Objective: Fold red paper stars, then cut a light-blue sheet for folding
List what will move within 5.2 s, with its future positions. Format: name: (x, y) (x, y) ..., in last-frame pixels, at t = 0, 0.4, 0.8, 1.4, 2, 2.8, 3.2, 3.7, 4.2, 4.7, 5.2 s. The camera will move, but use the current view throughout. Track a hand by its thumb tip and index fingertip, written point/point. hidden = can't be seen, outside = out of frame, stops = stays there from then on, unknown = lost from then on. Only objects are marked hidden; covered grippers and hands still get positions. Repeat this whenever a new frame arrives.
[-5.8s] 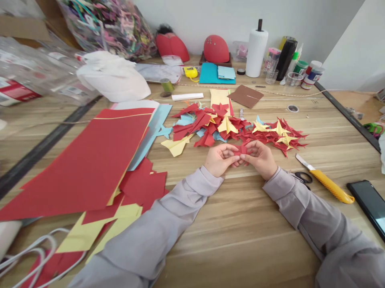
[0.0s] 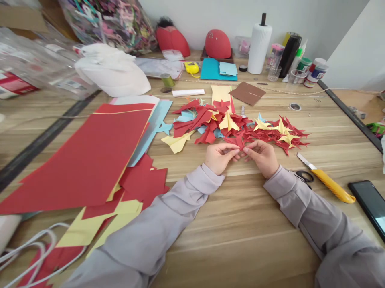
left hand: (242, 150)/(240, 148) (243, 150)/(239, 148) (243, 150)/(239, 148) (245, 152)/(238, 149) (245, 152)/(236, 149) (242, 152)/(237, 147) (237, 148)/(237, 144) (241, 151)/(237, 145) (240, 149)/(237, 143) (239, 147)/(233, 142) (238, 148)/(226, 138)

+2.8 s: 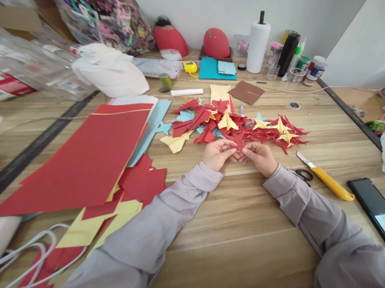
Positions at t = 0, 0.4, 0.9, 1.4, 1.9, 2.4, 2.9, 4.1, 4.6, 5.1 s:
left hand: (241, 151)/(236, 146) (236, 147)/(236, 144) (241, 150)/(237, 144) (239, 149)/(236, 142) (238, 146)/(232, 142) (237, 147)/(225, 138) (242, 158)/(244, 150) (242, 153)/(240, 146) (242, 151)/(240, 148) (241, 150)/(237, 148)

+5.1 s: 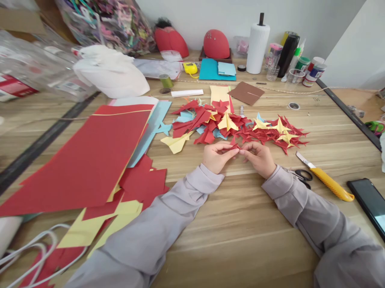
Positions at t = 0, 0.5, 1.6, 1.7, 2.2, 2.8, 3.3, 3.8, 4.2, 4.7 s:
red paper star: (234, 147) (233, 147) (232, 147) (233, 147) (238, 145) (242, 149) stops
left hand: (241, 150)/(237, 149) (241, 150)/(237, 149) (241, 151)/(236, 137) (241, 151)/(236, 139) (239, 148)/(234, 139) (242, 152)/(239, 151) (239, 147)/(235, 147) (239, 147)/(236, 144) (237, 144)/(236, 144) (241, 148)/(238, 149)
right hand: (238, 151)/(242, 152) (239, 151)/(242, 155) (238, 154)/(239, 152) (238, 154)/(240, 152) (240, 150)/(244, 150) (241, 152)/(246, 150) (243, 151)/(250, 150) (241, 152)/(247, 149) (241, 153)/(246, 150) (241, 153)/(245, 144)

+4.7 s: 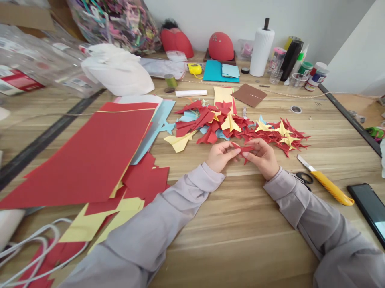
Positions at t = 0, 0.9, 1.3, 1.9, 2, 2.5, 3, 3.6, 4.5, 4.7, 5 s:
red paper star: (243, 150) (240, 154) (239, 155) (239, 156) stops
left hand: (244, 150)/(240, 150) (247, 154)/(242, 153) (246, 153)/(241, 153) (246, 152)/(240, 155) (245, 151)/(239, 156) (244, 151)/(237, 154) (239, 147)/(236, 156) (238, 147)/(235, 148) (239, 149)/(235, 145) (237, 146)/(234, 143) (232, 143)/(233, 138)
right hand: (244, 154)/(248, 146) (240, 159)/(242, 152) (240, 157)/(243, 153) (242, 154)/(244, 155) (242, 154)/(244, 155) (242, 156)/(244, 157) stops

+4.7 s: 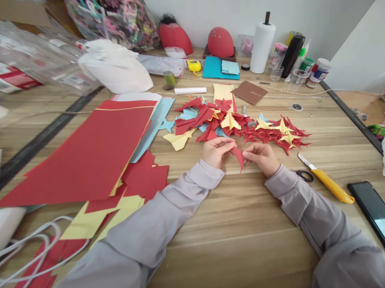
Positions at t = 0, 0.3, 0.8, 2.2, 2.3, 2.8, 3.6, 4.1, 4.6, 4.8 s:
red paper star: (238, 155) (238, 155) (240, 154) (240, 150) (240, 150) (239, 148) (238, 146) (239, 147) stops
left hand: (237, 144)/(234, 141) (232, 141)/(233, 136) (246, 155)/(242, 143) (240, 148)/(234, 145) (240, 148)/(234, 145) (241, 148)/(234, 145) (238, 146)/(231, 143) (240, 147)/(234, 145) (243, 147)/(238, 146) (238, 140)/(237, 144)

